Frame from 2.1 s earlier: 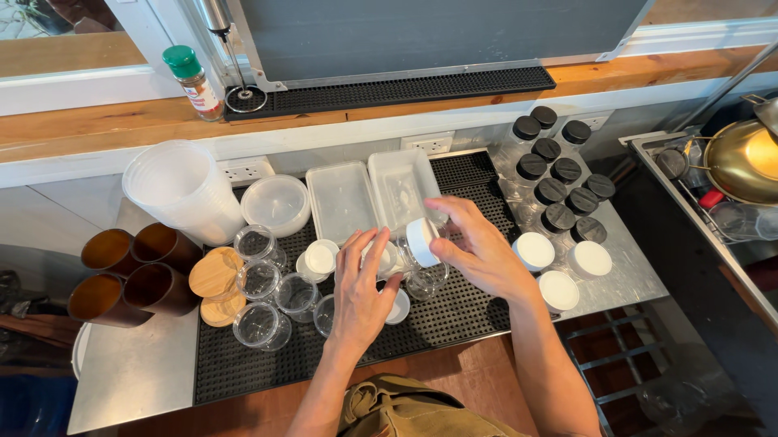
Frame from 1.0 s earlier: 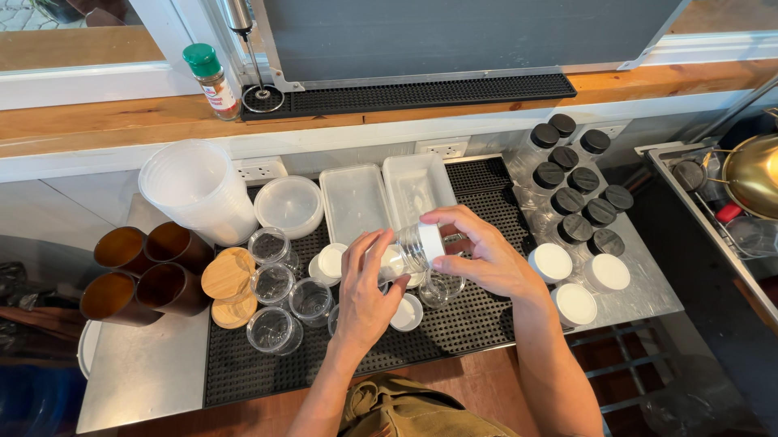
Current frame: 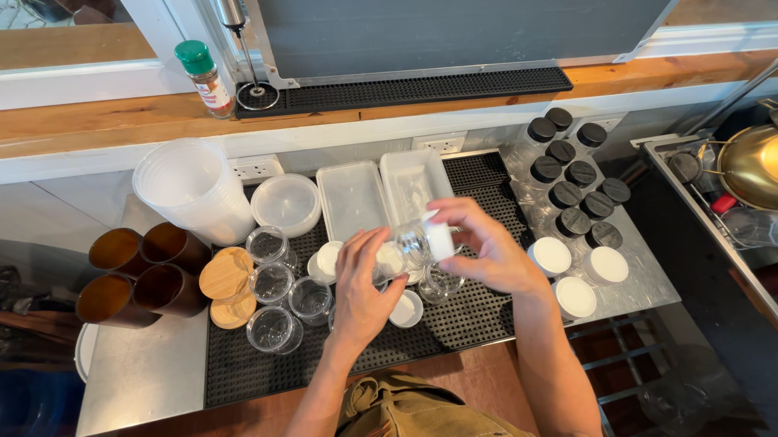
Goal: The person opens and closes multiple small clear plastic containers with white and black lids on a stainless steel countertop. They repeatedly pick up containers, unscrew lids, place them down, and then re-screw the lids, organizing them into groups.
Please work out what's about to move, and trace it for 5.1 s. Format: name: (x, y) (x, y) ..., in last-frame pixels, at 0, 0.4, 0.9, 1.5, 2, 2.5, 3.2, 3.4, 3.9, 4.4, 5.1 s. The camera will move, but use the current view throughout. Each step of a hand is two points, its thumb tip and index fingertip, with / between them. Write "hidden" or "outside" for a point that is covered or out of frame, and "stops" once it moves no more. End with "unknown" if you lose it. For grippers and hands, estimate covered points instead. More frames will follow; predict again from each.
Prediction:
clear plastic jar: (407, 249) (379, 254) (374, 266) (410, 279) (499, 295) (506, 285) (521, 282) stops
white jar lid: (439, 238) (418, 254) (423, 306) (454, 323) (470, 334) stops
clear plastic jar: (532, 265) (532, 265) (532, 265) (532, 265) (532, 265) (538, 280) (538, 232) (525, 235) (525, 266) (518, 288) (535, 296)
white jar lid: (550, 255) (550, 255) (550, 255) (550, 255) (550, 255) (541, 264) (556, 219) (551, 222) (545, 239) (555, 277) (552, 276)
left hand: (403, 279)/(384, 231) (392, 278)/(361, 233) (389, 288)/(359, 240) (418, 309)/(400, 250) (505, 319)/(482, 264) (517, 304)/(486, 270) (533, 323)/(502, 286) (526, 285)/(508, 245) (521, 286)/(503, 239) (524, 311)/(503, 265) (538, 314)/(519, 276)
right hand: (441, 267)/(431, 221) (423, 280)/(424, 245) (430, 341)/(435, 328) (450, 350)/(456, 338) (535, 304)/(543, 289) (542, 288)/(531, 246) (552, 243)/(544, 196) (551, 248)/(543, 198) (545, 254)/(527, 220) (571, 297)/(565, 288) (596, 313)/(566, 245)

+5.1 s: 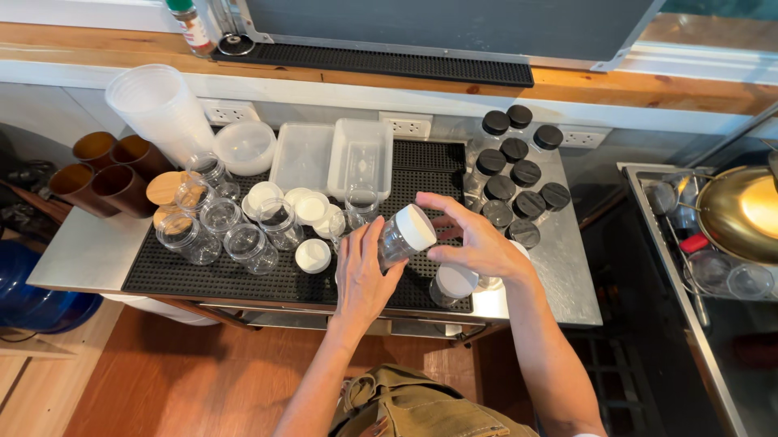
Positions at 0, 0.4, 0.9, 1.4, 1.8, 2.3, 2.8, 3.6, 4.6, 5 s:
clear plastic jar: (396, 242) (400, 236) (396, 212) (391, 205) (378, 203) (354, 201) (358, 208) (300, 239) (277, 257) (275, 254)
white jar lid: (416, 227) (422, 227) (419, 205) (432, 190) (423, 191) (407, 198) (403, 214) (394, 208) stops
left hand: (402, 262)/(379, 216) (396, 256)/(387, 214) (389, 236)/(384, 189) (389, 234)/(372, 185) (389, 232)/(360, 185) (371, 229)/(346, 190) (380, 233)/(351, 193) (326, 258)/(296, 231) (304, 275)/(258, 265) (331, 293)/(303, 281)
right hand: (424, 256)/(419, 192) (430, 254)/(412, 209) (416, 214)/(414, 182) (431, 219)/(425, 174) (424, 218)/(429, 182) (410, 214)/(414, 207) (414, 233)/(408, 224) (415, 233)/(408, 214) (439, 312)/(432, 246) (451, 285)/(448, 240)

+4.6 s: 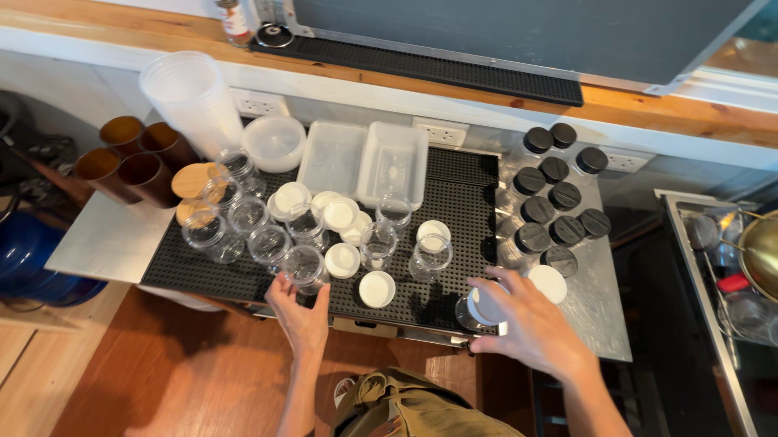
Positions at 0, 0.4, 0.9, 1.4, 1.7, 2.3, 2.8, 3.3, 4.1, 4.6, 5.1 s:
clear plastic jar: (470, 312) (478, 309) (469, 252) (443, 259) (438, 257) (426, 257) (423, 258) stops
white jar lid: (486, 305) (496, 296) (495, 236) (468, 239) (461, 240) (445, 239) (443, 241) (445, 242) (441, 243) stops
left hand: (328, 286)/(282, 272) (359, 313)/(333, 301) (482, 274)/(466, 217) (459, 279)/(441, 221) (449, 278)/(438, 225) (438, 277)/(421, 224) (436, 277)/(414, 224) (431, 277)/(412, 225) (428, 277)/(410, 226) stops
right hand: (473, 346)/(470, 275) (487, 318)/(487, 268) (471, 250)/(491, 209) (467, 279)/(470, 198) (456, 259)/(464, 204) (445, 253)/(460, 197) (448, 260)/(456, 194) (448, 277)/(447, 198) (444, 250)/(443, 196) (448, 272)/(432, 210) (451, 272)/(418, 228)

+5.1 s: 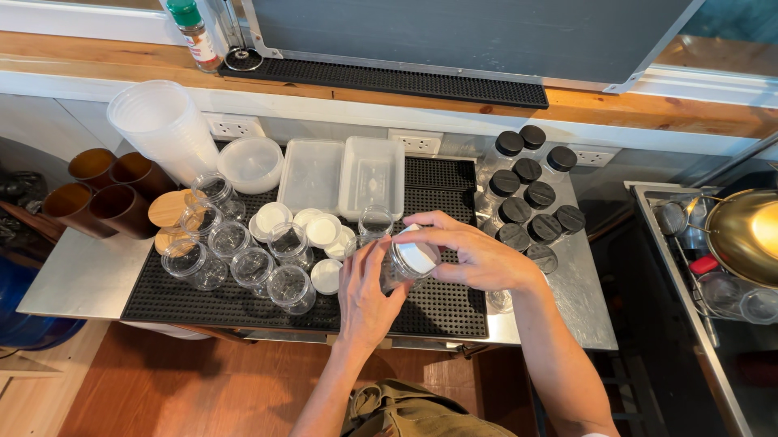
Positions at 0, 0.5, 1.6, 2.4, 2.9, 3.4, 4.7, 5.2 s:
right hand: (431, 277)/(395, 237) (422, 266)/(407, 227) (412, 253)/(414, 219) (424, 275)/(402, 218) (413, 261)/(415, 211) (413, 254)/(415, 204) (405, 265)/(411, 209) (429, 295)/(392, 234)

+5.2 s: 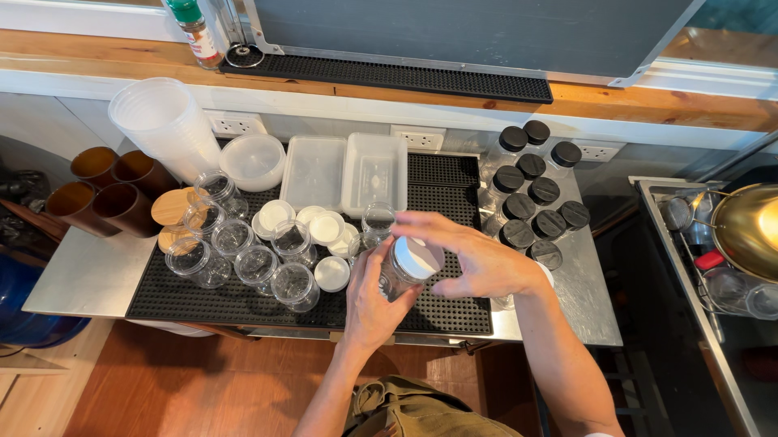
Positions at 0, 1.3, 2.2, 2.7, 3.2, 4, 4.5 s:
clear plastic jar: (402, 272) (326, 243) (342, 261) (386, 321) (421, 307) stops
white jar lid: (418, 255) (373, 314) (349, 297) (338, 289) stops
clear plastic jar: (501, 296) (501, 296) (501, 296) (501, 296) (518, 294) (448, 258) (413, 267)
white jar lid: (545, 277) (545, 277) (545, 277) (545, 277) (535, 283) (472, 237) (425, 242)
left hand: (418, 288)/(389, 238) (352, 264)/(318, 228) (363, 280)/(323, 241) (401, 334)/(369, 290) (429, 326)/(405, 287) (454, 275)/(431, 221) (423, 279)/(393, 227)
right hand: (434, 294)/(396, 232) (374, 339)/(391, 324) (352, 313)/(352, 293) (507, 290)/(522, 278) (505, 292)/(537, 274) (447, 258)/(464, 219) (448, 257)/(457, 200)

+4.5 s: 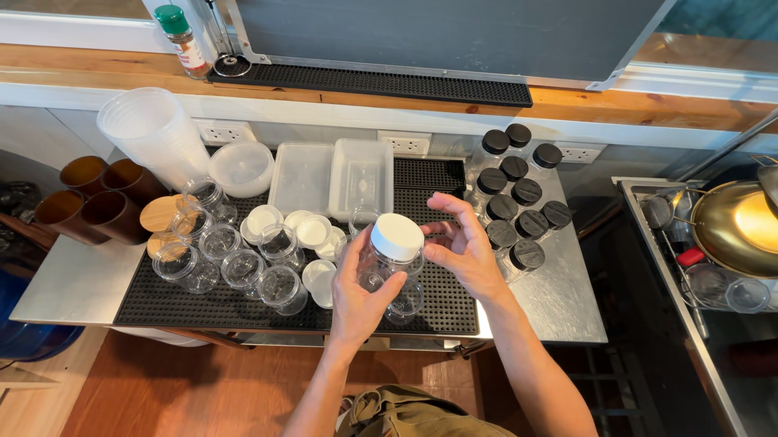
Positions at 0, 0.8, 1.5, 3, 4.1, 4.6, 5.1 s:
white jar lid: (397, 237) (398, 245) (394, 251) (398, 255) stops
left hand: (401, 275)/(372, 225) (395, 283)/(368, 235) (391, 287)/(369, 241) (385, 289)/(367, 246) stops
right hand: (424, 252)/(434, 198) (391, 263)/(400, 208) (394, 278)/(383, 213) (385, 262)/(388, 227) (393, 268)/(384, 213) (395, 282)/(382, 216) (397, 286)/(375, 227)

